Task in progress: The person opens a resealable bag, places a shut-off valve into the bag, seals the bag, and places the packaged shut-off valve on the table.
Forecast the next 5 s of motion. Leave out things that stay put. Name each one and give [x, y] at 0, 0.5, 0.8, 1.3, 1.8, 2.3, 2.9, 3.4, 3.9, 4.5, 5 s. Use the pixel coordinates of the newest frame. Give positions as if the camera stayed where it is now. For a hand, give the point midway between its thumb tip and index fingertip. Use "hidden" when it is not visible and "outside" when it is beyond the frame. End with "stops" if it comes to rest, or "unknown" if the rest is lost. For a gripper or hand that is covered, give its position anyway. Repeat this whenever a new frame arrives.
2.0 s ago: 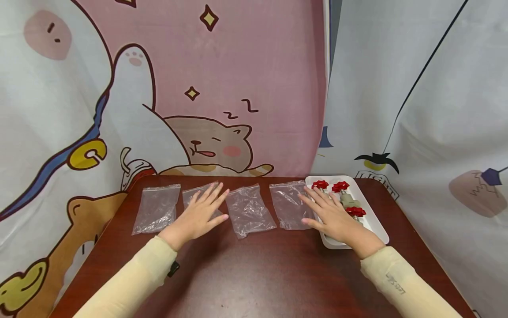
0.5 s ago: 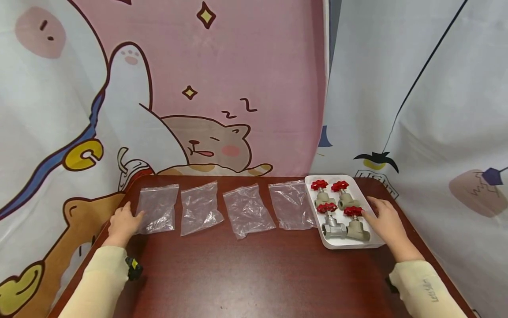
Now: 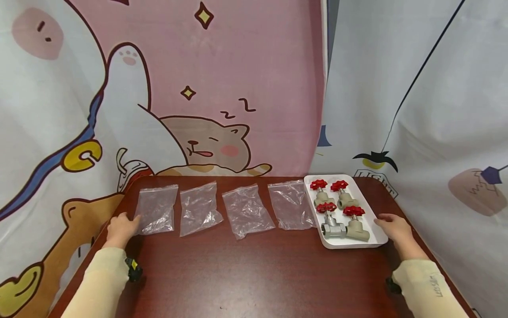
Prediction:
clear resealable plastic bag: [156, 209] [156, 209] [156, 211] [158, 212] [156, 214] [154, 204] [167, 190] [189, 187] [208, 193] [229, 198] [236, 203]
left hand: [136, 216] [139, 219] [141, 219] [143, 217] [142, 218] [143, 201] [155, 184] [177, 181] [198, 186] [218, 191] [227, 197]
right hand: [387, 219] [386, 221] [386, 221] [386, 222] [386, 222] [386, 222] [386, 222] [386, 220] [387, 220] [355, 199] [299, 199]

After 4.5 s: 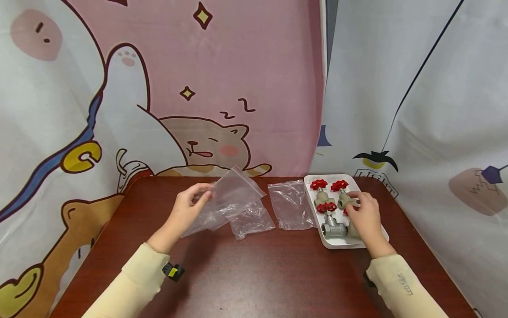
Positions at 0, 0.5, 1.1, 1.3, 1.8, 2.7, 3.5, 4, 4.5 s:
clear resealable plastic bag: [229, 199] [236, 204] [242, 208] [244, 209] [242, 213] [243, 213] [243, 219] [245, 220] [247, 220]
left hand: [218, 192] [227, 197] [234, 200] [235, 199] [237, 202] [234, 197] [255, 210] [255, 212] [252, 217]
right hand: [355, 199] [299, 199] [281, 200] [281, 201] [277, 205] [273, 208] [261, 215] [260, 214] [269, 205]

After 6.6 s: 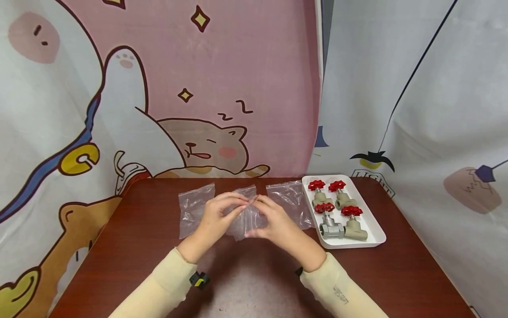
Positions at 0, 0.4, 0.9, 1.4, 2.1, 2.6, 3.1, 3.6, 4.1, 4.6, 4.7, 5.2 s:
silver metal valve with red handwheel: [329, 223] [329, 223] [329, 223] [329, 223] [329, 223] [328, 222] [327, 222] [330, 218] [333, 209] [325, 208] [323, 208] [318, 200]
left hand: [253, 206] [246, 203] [241, 202] stops
right hand: [251, 220] [257, 216] [290, 200] [323, 200] [339, 211] [335, 216] [331, 218] [334, 212] [338, 204] [331, 202] stops

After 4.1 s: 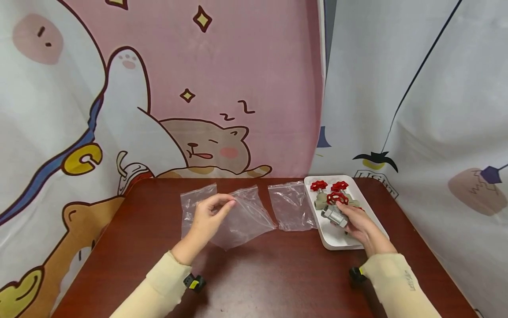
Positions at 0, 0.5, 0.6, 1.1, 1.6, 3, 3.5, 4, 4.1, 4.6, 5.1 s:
silver metal valve with red handwheel: [336, 210] [328, 209] [326, 209] [321, 201] [309, 207] [275, 198] [273, 204] [271, 215] [270, 216] [268, 217] [265, 218]
left hand: [240, 203] [240, 203] [240, 203] [240, 202] [241, 201] [249, 195] [250, 197] [251, 196] [252, 198] [258, 206] [262, 206]
right hand: [341, 204] [333, 202] [332, 204] [330, 202] [321, 208] [285, 204] [281, 211] [279, 221] [279, 221] [280, 212] [274, 212]

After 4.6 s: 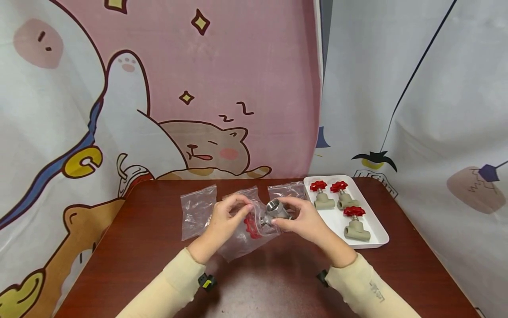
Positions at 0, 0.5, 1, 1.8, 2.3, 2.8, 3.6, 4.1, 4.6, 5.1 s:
silver metal valve with red handwheel: [266, 217] [263, 218] [257, 220] [250, 228] [248, 229] [248, 234] [246, 239] [249, 239] stops
left hand: [257, 207] [261, 206] [262, 203] [253, 206] [248, 203] [244, 204] [245, 209] [247, 210] [251, 212] [253, 212]
right hand: [279, 212] [274, 213] [264, 217] [262, 224] [267, 231] [279, 224] [276, 228] [277, 229] [278, 229] [269, 223]

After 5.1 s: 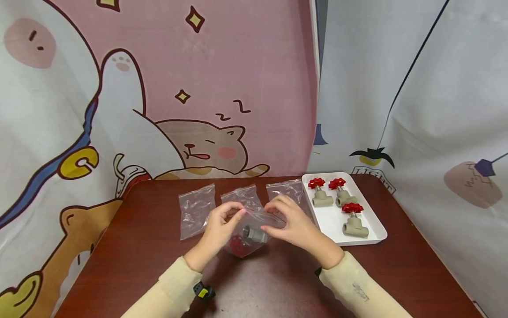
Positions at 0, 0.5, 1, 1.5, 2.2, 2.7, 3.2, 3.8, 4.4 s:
right hand: [268, 221] [257, 215] [256, 215] [266, 218] [268, 221] [270, 223] [275, 225] [277, 226] [283, 228]

